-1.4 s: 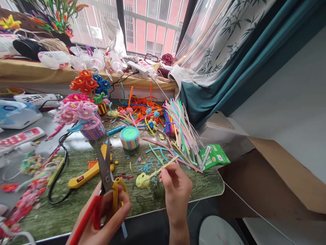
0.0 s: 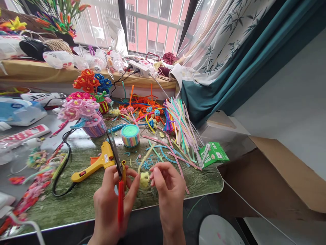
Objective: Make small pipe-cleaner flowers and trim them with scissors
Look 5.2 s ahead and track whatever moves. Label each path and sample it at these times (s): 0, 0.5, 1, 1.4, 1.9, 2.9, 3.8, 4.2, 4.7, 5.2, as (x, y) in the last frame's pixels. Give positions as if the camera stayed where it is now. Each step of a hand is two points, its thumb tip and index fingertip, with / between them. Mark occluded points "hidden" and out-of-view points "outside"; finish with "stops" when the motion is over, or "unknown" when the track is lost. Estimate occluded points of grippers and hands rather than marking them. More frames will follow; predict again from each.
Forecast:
scissors with red and yellow handles: hidden (101, 173) (101, 171) (101, 170) (96, 172) (91, 169) (100, 168) (100, 168) (106, 168) (110, 156)
pale yellow pipe-cleaner flower: (145, 179) (138, 174) (139, 172) (135, 172) (132, 171) (133, 172) (138, 181) (140, 184) (141, 186) (143, 192)
right hand: (152, 169)/(148, 174) (130, 180)/(134, 163) (126, 175)/(129, 169) (129, 175)/(126, 169) (128, 175)/(126, 164) (127, 180)/(128, 164) (142, 189)/(133, 174) (144, 192)/(136, 177) (145, 194)/(135, 181) (149, 194)/(135, 185)

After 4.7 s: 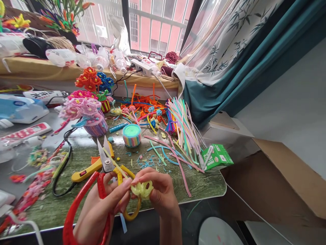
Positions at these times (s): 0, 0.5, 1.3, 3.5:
scissors with red and yellow handles: (107, 169) (111, 157) (116, 138) (113, 142)
pale yellow pipe-cleaner flower: (143, 189) (144, 196) (135, 206) (139, 193)
right hand: (146, 198)/(136, 183) (151, 199)/(136, 187) (145, 206)/(118, 198) (132, 212)/(135, 187)

